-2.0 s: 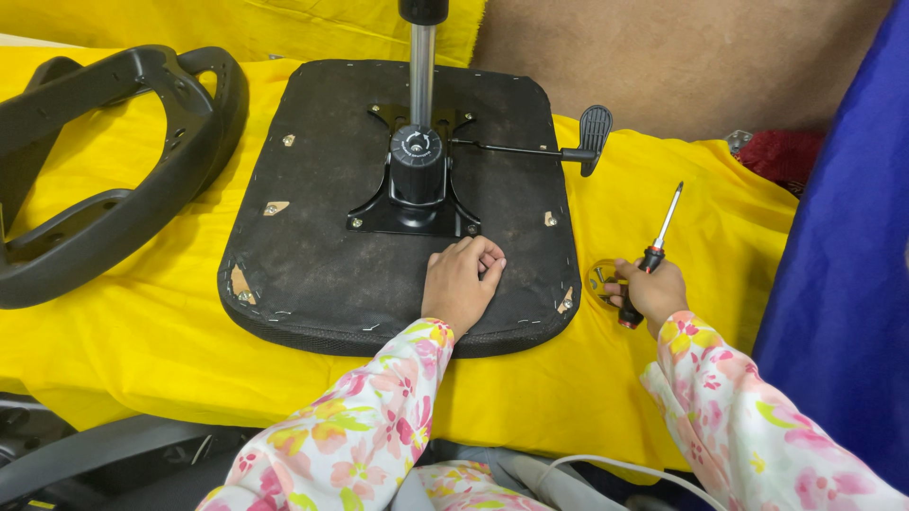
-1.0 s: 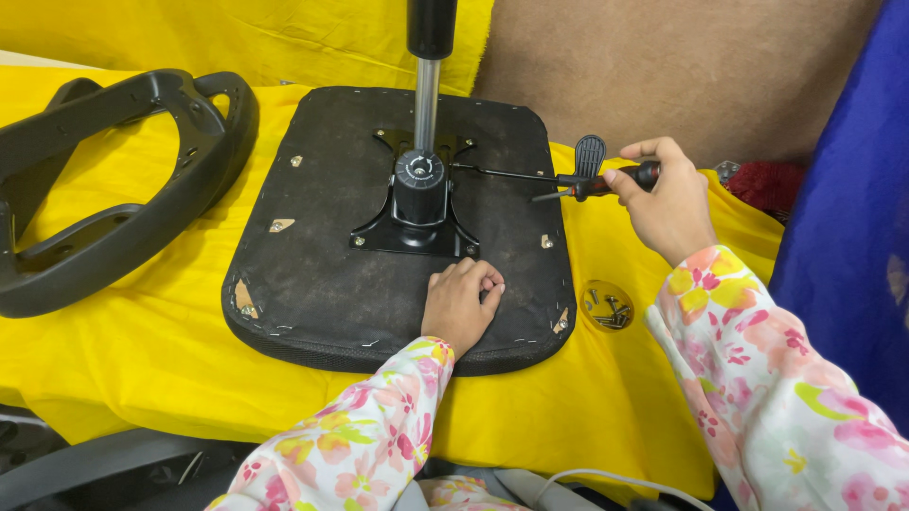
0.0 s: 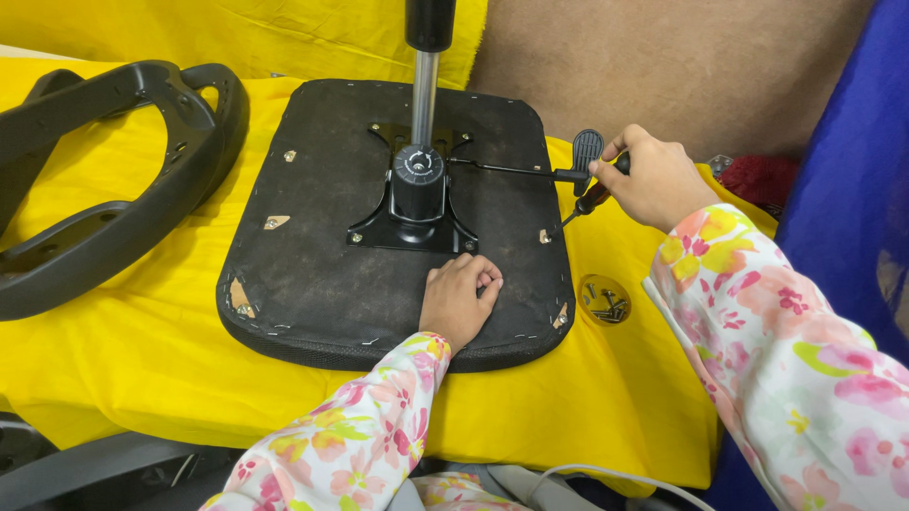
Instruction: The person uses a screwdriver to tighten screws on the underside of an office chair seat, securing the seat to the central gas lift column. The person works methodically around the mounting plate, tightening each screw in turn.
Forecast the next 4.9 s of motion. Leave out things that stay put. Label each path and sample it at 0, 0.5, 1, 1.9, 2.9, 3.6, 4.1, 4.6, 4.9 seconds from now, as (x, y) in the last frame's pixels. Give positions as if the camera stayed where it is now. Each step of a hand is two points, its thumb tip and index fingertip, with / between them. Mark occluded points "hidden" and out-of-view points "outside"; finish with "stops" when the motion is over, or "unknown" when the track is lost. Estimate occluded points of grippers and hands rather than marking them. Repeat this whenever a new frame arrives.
left hand: (499, 284)/(495, 285) (496, 283)/(493, 284) (495, 282)/(492, 283) (495, 281)/(491, 283) (497, 276)/(490, 279) (480, 266)/(471, 258) (448, 263)/(379, 221) (446, 261)/(394, 218) (445, 261)/(395, 219)
right hand: (594, 169)/(617, 161) (577, 169)/(599, 166) (568, 174)/(582, 163) (581, 177)/(582, 167) (574, 168)/(587, 161) (587, 177)/(590, 166) (585, 167)/(598, 162) (590, 161)/(611, 161) (583, 182)/(583, 152)

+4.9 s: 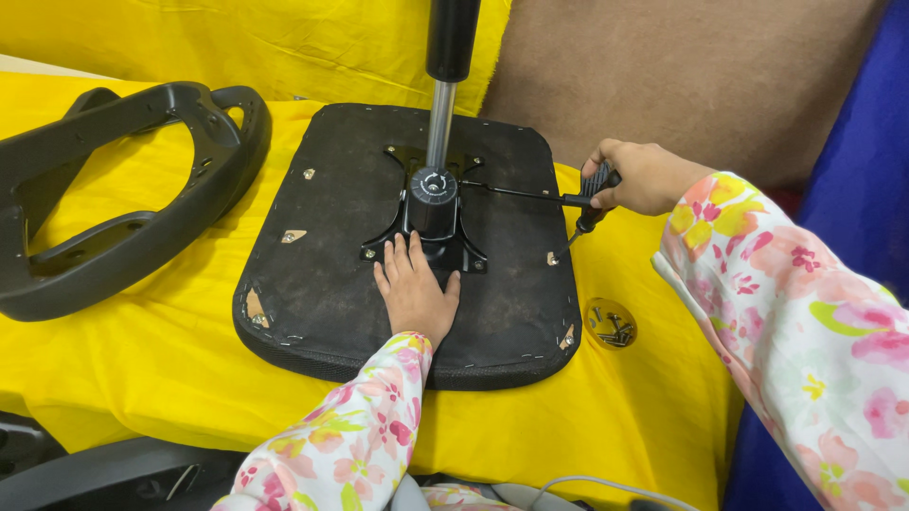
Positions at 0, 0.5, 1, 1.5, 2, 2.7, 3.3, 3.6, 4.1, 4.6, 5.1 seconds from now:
right hand: (593, 202)/(593, 174) (589, 206)/(586, 178) (582, 191)/(593, 184) (581, 185)/(602, 185) (584, 193)/(601, 189) (589, 187)/(613, 190) (576, 190)/(604, 184) (589, 203)/(597, 192) (592, 195)/(600, 193) (589, 188)/(605, 188) (583, 184)/(601, 183)

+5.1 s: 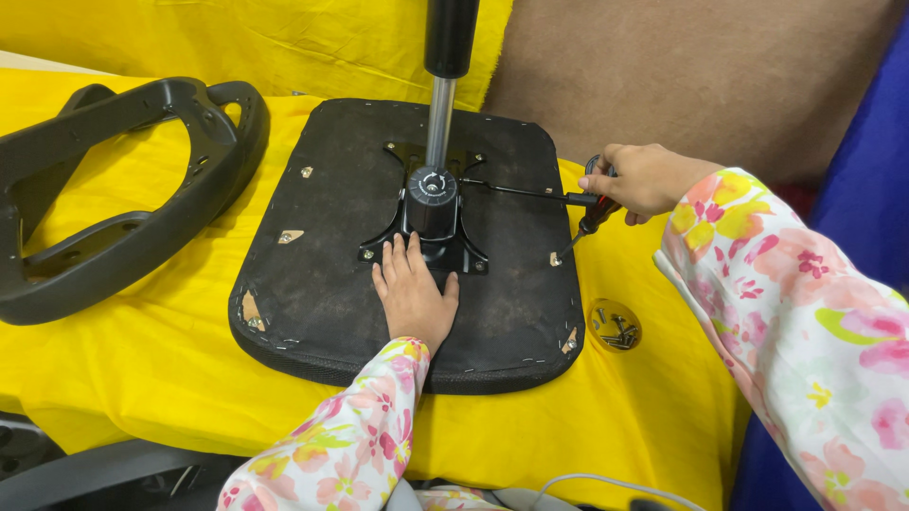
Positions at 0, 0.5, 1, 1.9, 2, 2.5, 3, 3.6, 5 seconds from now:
right hand: (587, 184)/(606, 183) (579, 203)/(592, 187) (583, 208)/(580, 183) (588, 202)/(586, 184) (582, 198)/(596, 185) (599, 211)/(596, 191) (597, 204)/(600, 189) (593, 211)/(593, 191) (589, 195)/(610, 186)

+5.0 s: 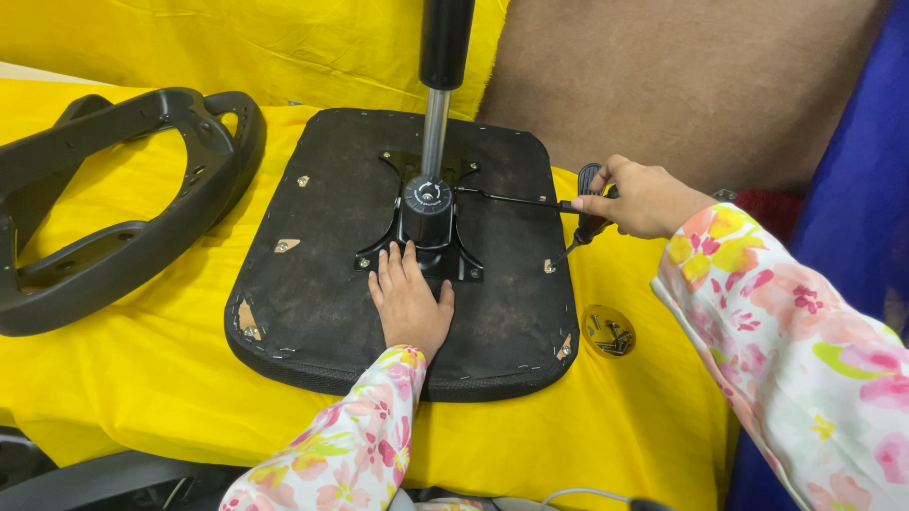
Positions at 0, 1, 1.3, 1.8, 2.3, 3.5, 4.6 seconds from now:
right hand: (582, 205)/(603, 197) (589, 227)/(594, 200) (584, 209)/(594, 199) (579, 205)/(595, 201) (578, 202)/(600, 200) (583, 205)/(603, 203) (573, 211)/(592, 191)

